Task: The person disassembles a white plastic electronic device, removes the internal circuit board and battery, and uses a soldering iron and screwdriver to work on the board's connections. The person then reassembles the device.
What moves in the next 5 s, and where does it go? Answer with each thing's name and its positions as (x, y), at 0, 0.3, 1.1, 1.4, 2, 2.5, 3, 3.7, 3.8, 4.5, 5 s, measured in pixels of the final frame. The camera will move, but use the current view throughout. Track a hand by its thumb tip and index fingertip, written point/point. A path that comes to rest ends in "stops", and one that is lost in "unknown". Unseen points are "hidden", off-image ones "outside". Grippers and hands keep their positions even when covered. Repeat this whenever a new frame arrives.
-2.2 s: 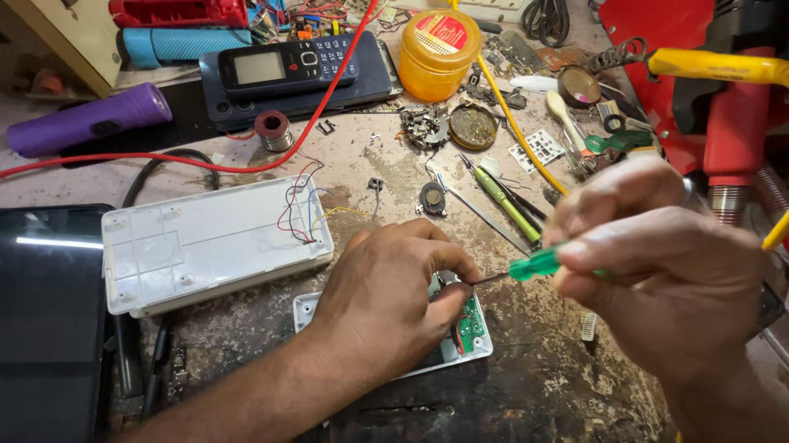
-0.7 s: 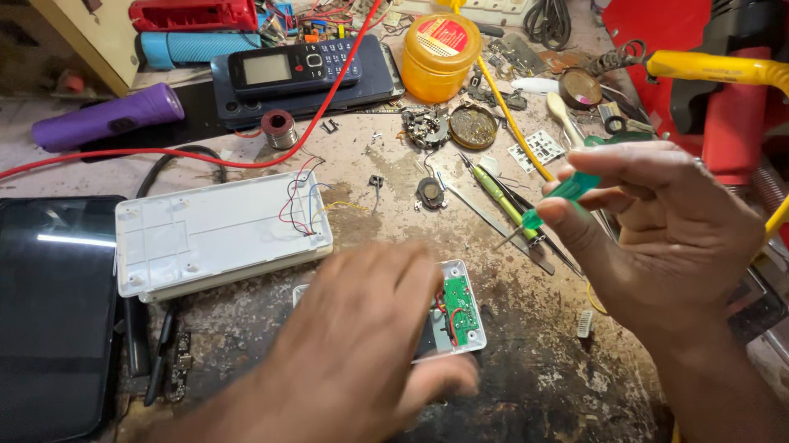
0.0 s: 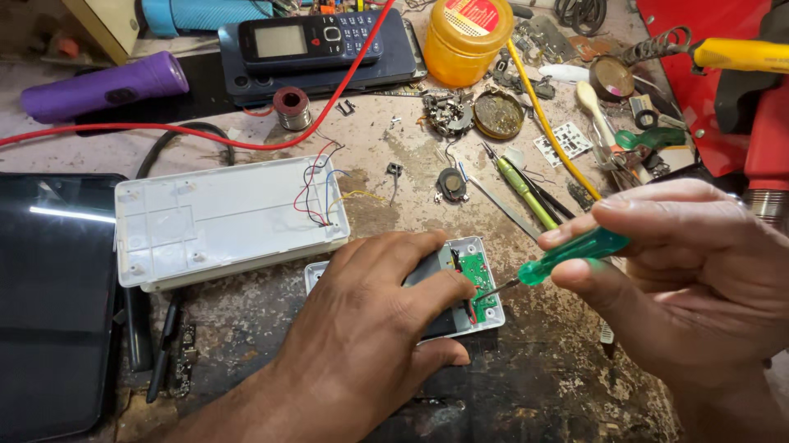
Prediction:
green-handled screwdriver: (549, 263) (550, 267) (535, 294) (532, 295) (537, 282) (540, 279) (626, 211) (545, 216) (541, 234) (539, 281) (539, 281)
black tweezers: (550, 203) (550, 203) (550, 203) (550, 203) (550, 203) (550, 203) (550, 203) (558, 208) (559, 209) (564, 212) (687, 153)
white device case with batteries: (409, 295) (409, 295) (407, 295) (403, 295) (409, 295) (408, 293) (399, 299) (422, 293) (428, 294) (414, 293) (410, 297)
green circuit board: (476, 281) (477, 281) (475, 277) (471, 278) (476, 281) (480, 279) (481, 265) (488, 296) (483, 286) (478, 286) (480, 292)
left hand: (461, 366)/(470, 291) (462, 367)/(468, 290) (461, 365)/(475, 293) (463, 362)/(465, 295) (449, 313)/(467, 299) (471, 322)/(476, 303) (457, 303)/(466, 282) (491, 268)/(473, 231) (496, 354)/(461, 246) (464, 372)/(456, 217) (459, 365)/(462, 222)
right hand: (574, 271)/(620, 213) (574, 276)/(625, 213) (562, 289)/(557, 250) (566, 285)/(562, 253) (575, 293)/(575, 249) (560, 295)/(568, 231) (639, 171)/(677, 109) (526, 238)/(527, 188) (516, 246)/(515, 201) (579, 223)/(580, 197) (665, 193)/(642, 144)

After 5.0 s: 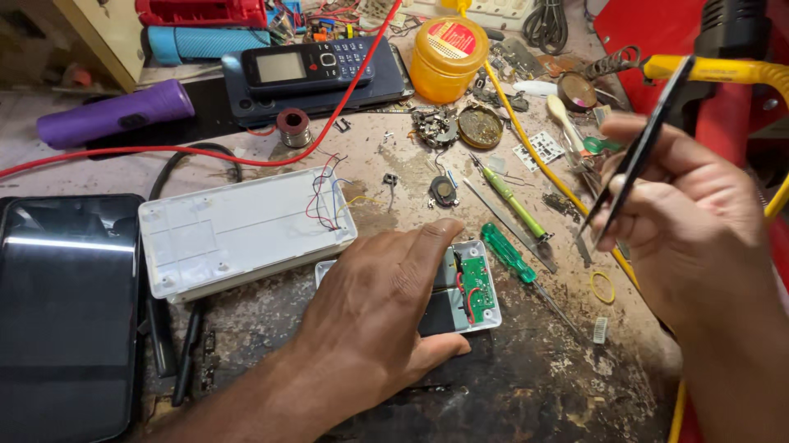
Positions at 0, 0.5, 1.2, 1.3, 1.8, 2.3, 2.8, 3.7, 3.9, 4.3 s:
black tweezers: (641, 150) (659, 354) (598, 390) (601, 390) (508, 371) (515, 376) (525, 381) (587, 386) (641, 377) (651, 370)
white device case with batteries: (413, 294) (424, 298) (419, 300) (417, 301) (420, 301) (433, 315) stops
green circuit board: (476, 284) (488, 289) (480, 290) (480, 292) (482, 289) (494, 296) (491, 297) (495, 300) stops
left hand: (462, 353)/(455, 223) (469, 354)/(466, 217) (470, 353)/(450, 206) (462, 357)/(451, 213) (463, 350)/(448, 211) (486, 357)/(473, 243) (478, 355)/(468, 255) (499, 361)/(476, 253) (498, 359)/(475, 260) (502, 355)/(474, 263)
right hand: (629, 186)/(606, 145) (643, 360)/(662, 307) (556, 376)/(578, 363) (543, 374)/(566, 358) (507, 414)/(496, 382) (503, 400)/(496, 390) (513, 412)/(526, 392) (542, 350)/(595, 359) (557, 337)/(603, 337) (558, 332)/(608, 328)

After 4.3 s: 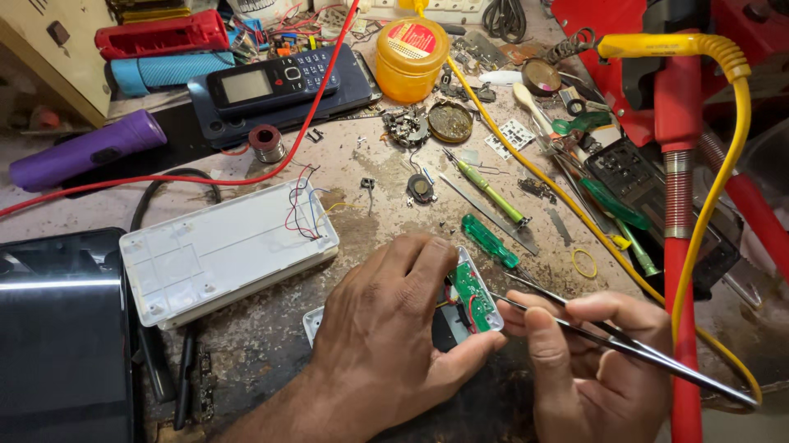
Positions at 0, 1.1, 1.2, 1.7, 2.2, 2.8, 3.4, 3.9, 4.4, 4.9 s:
black tweezers: (623, 342) (597, 286) (611, 285) (566, 248) (549, 251) (552, 258) stops
white device case with batteries: (409, 317) (407, 315) (408, 316) (405, 320) (399, 331) (402, 334) (406, 326) (409, 326) (398, 328) (407, 332)
green circuit board: (473, 292) (468, 289) (468, 286) (467, 290) (461, 296) (460, 295) (441, 304) (441, 300) (466, 296) (466, 289)
left hand: (487, 344)/(450, 259) (482, 328)/(447, 248) (481, 330)/(447, 251) (466, 335)/(456, 251) (371, 211)/(398, 188) (426, 276)/(429, 246) (427, 340)/(436, 256) (439, 353)/(434, 265) (463, 295)/(441, 262) (446, 317)/(456, 244)
right hand: (539, 316)/(585, 306) (544, 288)/(564, 267) (558, 291)/(586, 260) (554, 287)/(582, 239) (550, 282)/(560, 262) (462, 332)/(475, 270) (461, 338)/(471, 319) (466, 348)/(462, 341) (488, 314)/(516, 291) (492, 307)/(486, 273)

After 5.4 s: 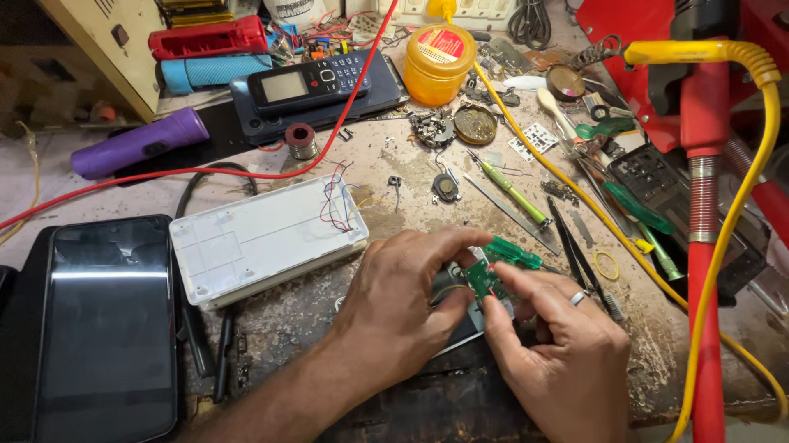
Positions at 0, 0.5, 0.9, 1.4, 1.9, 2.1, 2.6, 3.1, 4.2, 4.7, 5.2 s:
green circuit board: (482, 279) (478, 289) (486, 290) (484, 278) (493, 283) (496, 286) (495, 289) (492, 280) (497, 277) (496, 275) (476, 246)
yellow soldering iron: (663, 52) (663, 52) (663, 52) (663, 52) (663, 52) (663, 52) (693, 38) (708, 390) (675, 386) (742, 328) (628, 141)
left hand: (469, 296)/(487, 240) (460, 297)/(488, 245) (466, 300)/(486, 259) (468, 292)/(494, 252) (464, 286)/(491, 253) (467, 285)/(491, 247) (467, 281)/(490, 250) (467, 281)/(486, 251) (474, 281)/(494, 248) (467, 273)/(485, 245) (451, 241)/(457, 208)
right hand: (493, 301)/(508, 266) (498, 294)/(495, 277) (505, 282)/(497, 278) (498, 314)/(511, 306) (579, 207)/(598, 165) (626, 118)/(666, 95) (665, 56)/(686, 60) (725, 392)/(712, 368) (694, 404)/(686, 369) (722, 343)/(729, 319) (604, 136)/(618, 123)

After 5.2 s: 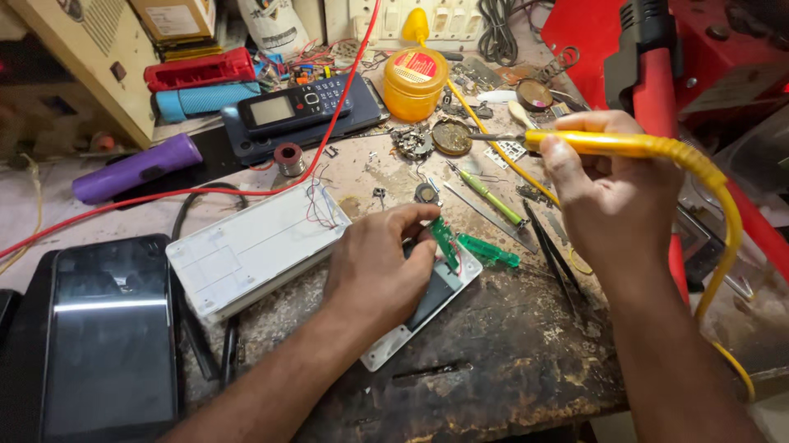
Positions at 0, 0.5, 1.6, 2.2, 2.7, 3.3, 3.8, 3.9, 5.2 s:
white device case with batteries: (413, 300) (414, 289) (416, 289) (417, 288) (416, 287) (415, 287) (416, 297) (413, 297) (421, 279)
green circuit board: (444, 244) (447, 236) (447, 234) (447, 233) (447, 232) (447, 233) (461, 244) stops
yellow soldering iron: (567, 143) (588, 143) (606, 282) (588, 297) (576, 301) (573, 307) (530, 194) (511, 191) (531, 195)
left hand: (426, 244)/(431, 214) (429, 237)/(435, 207) (430, 236)/(439, 206) (425, 234)/(441, 208) (424, 231)/(440, 208) (423, 228)/(440, 208) (438, 240)/(444, 201) (440, 233)/(444, 193) (382, 279)/(373, 263)
right hand: (550, 141)/(561, 128) (579, 128)/(587, 116) (625, 294)/(625, 293) (602, 304)/(624, 295) (583, 314)/(617, 292) (594, 322)/(628, 301) (486, 258)/(511, 216) (471, 261)/(496, 210) (493, 250)/(504, 204)

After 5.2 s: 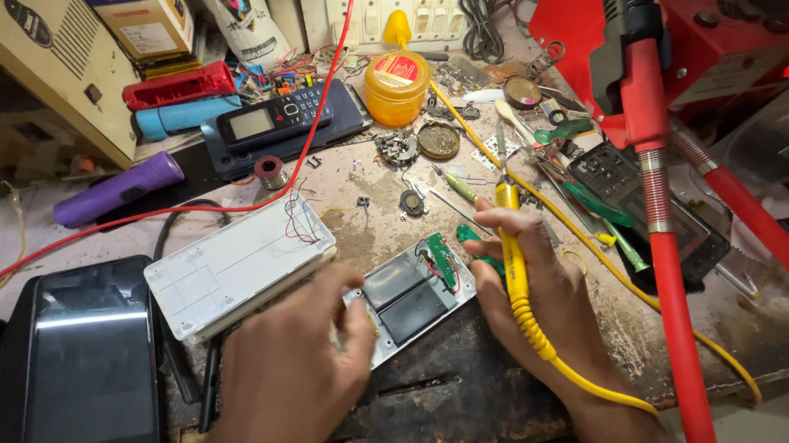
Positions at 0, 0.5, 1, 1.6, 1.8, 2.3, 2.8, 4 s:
white device case with batteries: (403, 302) (405, 313) (397, 319) (403, 299) (402, 296) (393, 296) (392, 300) (388, 301)
green circuit board: (443, 260) (448, 276) (447, 278) (470, 263) (466, 259) (455, 267) stops
yellow soldering iron: (509, 214) (554, 203) (511, 217) (542, 211) (547, 212) (537, 213) (532, 220) (523, 223)
left hand: (363, 304)/(354, 286) (453, 258)/(433, 246) (439, 254)/(430, 250) (448, 328)/(420, 233) (438, 324)/(429, 247) (453, 317)/(437, 274) (451, 335)/(440, 286) (436, 294)/(426, 285)
right hand: (477, 267)/(484, 221) (524, 246)/(530, 200) (457, 284)/(492, 217) (475, 278)/(519, 211) (477, 273)/(521, 208) (473, 276)/(517, 215) (469, 277)/(511, 219) (462, 283)/(499, 235)

